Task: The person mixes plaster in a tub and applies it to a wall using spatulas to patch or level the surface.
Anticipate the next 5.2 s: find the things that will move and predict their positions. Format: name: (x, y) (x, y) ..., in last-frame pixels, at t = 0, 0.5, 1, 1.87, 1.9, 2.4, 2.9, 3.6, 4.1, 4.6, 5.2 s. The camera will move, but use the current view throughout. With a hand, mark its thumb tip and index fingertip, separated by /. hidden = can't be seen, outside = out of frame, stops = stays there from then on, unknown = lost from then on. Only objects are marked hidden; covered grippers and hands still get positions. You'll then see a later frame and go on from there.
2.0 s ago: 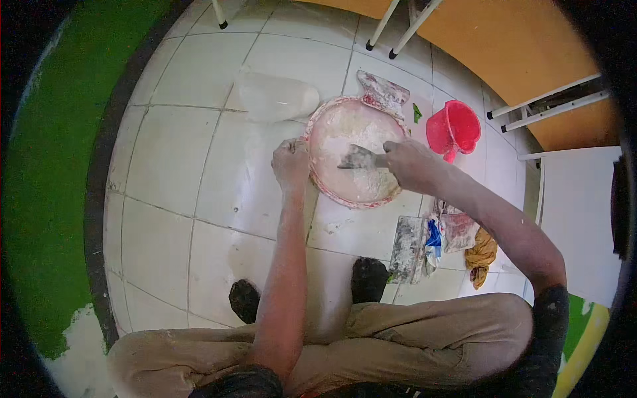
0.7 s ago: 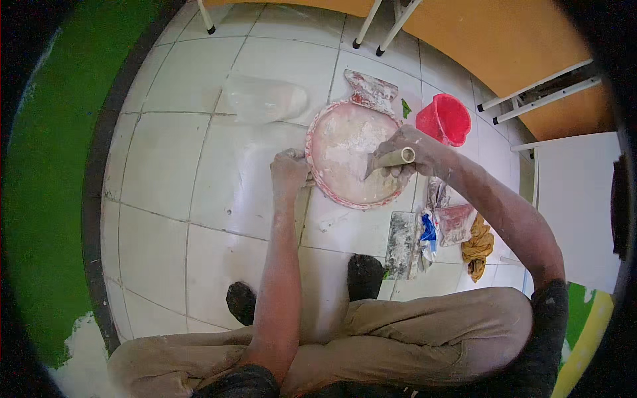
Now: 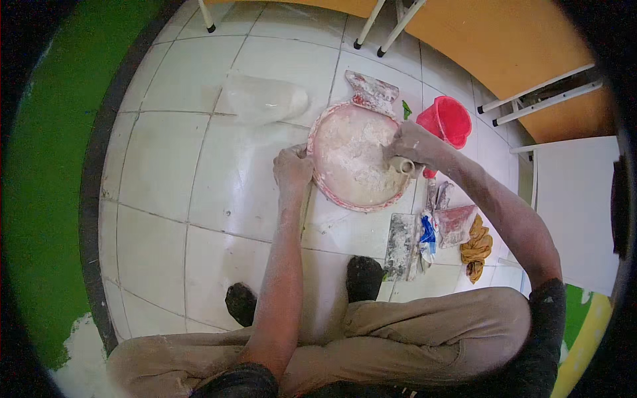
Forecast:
round red plaster tub: (360, 157) (356, 156) (353, 152) (368, 153) (368, 153) (368, 152) (350, 158) (346, 162) (345, 163) (341, 162) (336, 161)
metal putty knife with pipe handle: (396, 161) (371, 140) (350, 162) (402, 150) (402, 141) (406, 145) (375, 124) (396, 149) (395, 135) (398, 159) (385, 155)
left hand: (311, 154)/(307, 148) (305, 156)/(300, 154) (301, 149)/(299, 152) (320, 140)/(314, 142) (321, 141)/(315, 143) (320, 142)/(312, 137) (299, 149)/(294, 139) (290, 148)/(288, 140) (290, 150)/(288, 140) (287, 149)/(287, 138) (281, 140)/(275, 133)
right hand: (392, 162)/(390, 157) (361, 141)/(362, 134) (354, 173)/(359, 164) (420, 159)/(415, 153) (423, 151)/(417, 146) (427, 154)/(418, 151) (393, 125)/(381, 124) (412, 159)/(403, 153) (415, 146)/(411, 143) (413, 172)/(408, 166) (403, 164)/(390, 156)

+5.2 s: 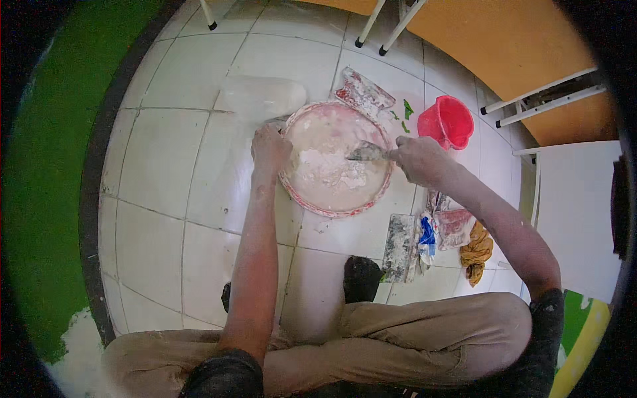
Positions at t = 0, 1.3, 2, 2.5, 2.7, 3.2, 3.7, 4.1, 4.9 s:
metal putty knife with pipe handle: (384, 154) (358, 125) (369, 132) (377, 136) (388, 149) (388, 173) (392, 172) (401, 174) (384, 156)
left hand: (280, 137)/(274, 130) (282, 130)/(286, 118) (275, 131)/(282, 116) (283, 129)/(288, 116) stops
right hand: (403, 164)/(389, 155) (376, 127)/(364, 125) (386, 130)/(369, 134) (392, 142)/(375, 139) (404, 153)/(395, 150) (397, 177)/(398, 170) (386, 177)/(393, 172) (400, 174)/(401, 171) (398, 170)/(385, 165)

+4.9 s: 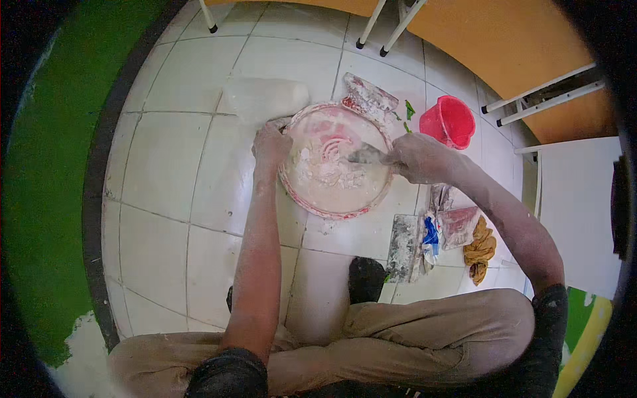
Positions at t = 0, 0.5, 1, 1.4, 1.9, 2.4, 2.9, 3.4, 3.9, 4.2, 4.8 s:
metal putty knife with pipe handle: (385, 159) (387, 152) (393, 136) (396, 154) (406, 153) (431, 159) (447, 168) (435, 163) (402, 144) (371, 144) (375, 151)
wide red scraper caked in plaster: (369, 99) (369, 99) (369, 99) (369, 99) (369, 99) (369, 99) (378, 97) (330, 102) (303, 134) (291, 145) (282, 156)
left hand: (287, 137)/(288, 122) (283, 137)/(284, 123) (291, 135)/(284, 128) (291, 138)/(288, 130) (292, 139)/(288, 134) (372, 99)/(351, 94) (373, 99)/(354, 91) (316, 70)/(319, 72) (269, 101)/(286, 104) (260, 119)/(273, 119) (263, 139)/(270, 137)
right hand: (399, 172)/(386, 168) (401, 159)/(394, 156) (400, 144)/(400, 143) (401, 164)/(405, 162) (411, 148)/(408, 158) (450, 166)/(438, 164) (461, 170)/(454, 178) (441, 169)/(437, 164) (401, 145)/(409, 141) (363, 147)/(372, 146) (377, 151)/(378, 156)

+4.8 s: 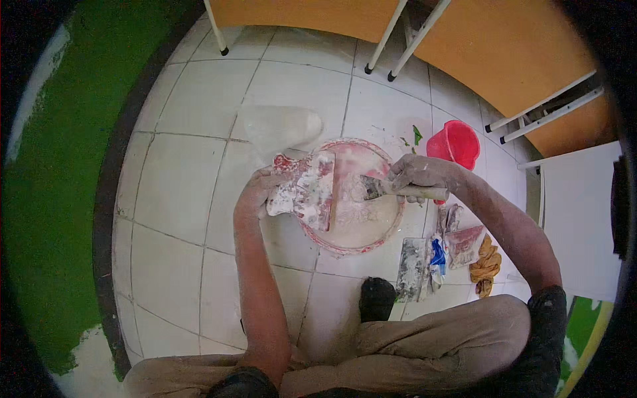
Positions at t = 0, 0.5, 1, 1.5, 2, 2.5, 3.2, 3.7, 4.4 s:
metal putty knife with pipe handle: (393, 189) (415, 196) (414, 207) (433, 217) (442, 203) (430, 213) (444, 221) (425, 206) (436, 197)
wide red scraper caked in plaster: (303, 189) (312, 186) (359, 186) (371, 193) (363, 187) (356, 176) (325, 176) (330, 176) (339, 180)
left hand: (289, 176)/(295, 172) (297, 172)/(303, 165) (351, 167)/(356, 157) (365, 173)/(368, 166) (359, 169)/(364, 162) (350, 160)/(356, 151) (313, 157)/(318, 151) (318, 158)/(324, 152) (328, 162)/(330, 159)
right hand: (395, 189)/(396, 193) (431, 208)/(419, 203) (423, 225)/(420, 206) (437, 232)/(436, 218) (453, 211)/(443, 201) (443, 220)/(433, 215) (452, 221)/(454, 219) (434, 209)/(434, 206) (442, 205)/(441, 195)

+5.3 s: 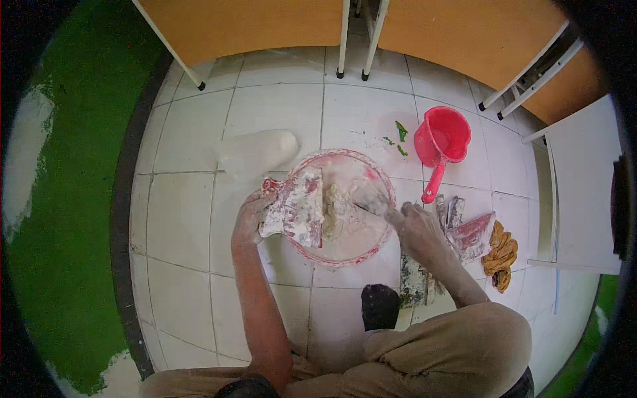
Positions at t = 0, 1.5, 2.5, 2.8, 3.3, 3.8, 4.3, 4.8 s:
metal putty knife with pipe handle: (388, 213) (396, 216) (371, 210) (386, 216) (366, 215) (380, 232) (371, 219) (375, 223)
wide red scraper caked in plaster: (294, 207) (307, 209) (321, 203) (318, 208) (311, 213) (326, 214) (310, 207) (308, 189)
left hand: (273, 195)/(279, 191) (286, 197)/(290, 193) (301, 197)/(310, 184) (298, 199)/(308, 185) (292, 197)/(302, 181) (304, 201)/(313, 184) (287, 196)/(294, 182) (282, 183)/(293, 169)
right hand: (404, 226)/(392, 216) (405, 219)/(402, 222) (391, 228)/(385, 211) (400, 238)/(391, 223) (388, 219)/(373, 212) (395, 236)/(384, 236) (385, 238)/(381, 223) (393, 242)/(389, 225)

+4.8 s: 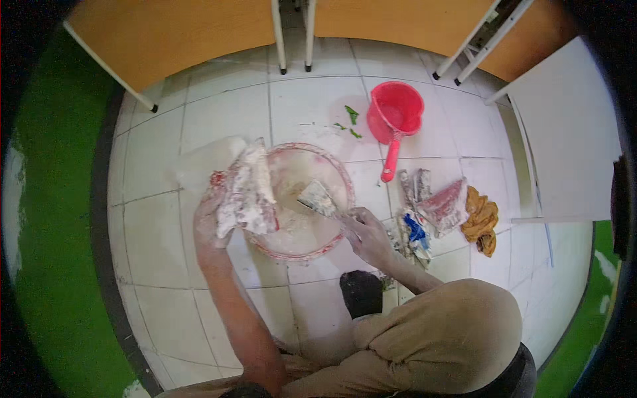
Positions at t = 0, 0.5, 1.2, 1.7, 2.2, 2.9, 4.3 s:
round red plaster tub: (296, 201) (296, 201) (296, 201) (296, 201) (288, 214) (194, 282) outside
metal putty knife with pipe handle: (336, 214) (334, 213) (334, 213) (334, 213) (325, 218) (221, 285) (164, 389)
wide red scraper caked in plaster: (246, 193) (249, 193) (229, 205) (214, 229) (206, 257) (149, 327) outside
wide red scraper with white edges: (443, 206) (443, 206) (454, 208) (408, 265) (336, 229) (210, 283) (137, 373)
left hand: (219, 192)/(229, 176) (227, 191)/(233, 178) (206, 204)/(214, 196) (192, 226)/(201, 214) (184, 254)/(193, 244) (136, 333)/(139, 322) outside
right hand: (347, 231)/(339, 215) (427, 212)/(422, 197) (466, 222)/(464, 211) (389, 224)/(382, 213) (319, 191)/(325, 191) (178, 266)/(197, 275) (127, 381)/(141, 382)

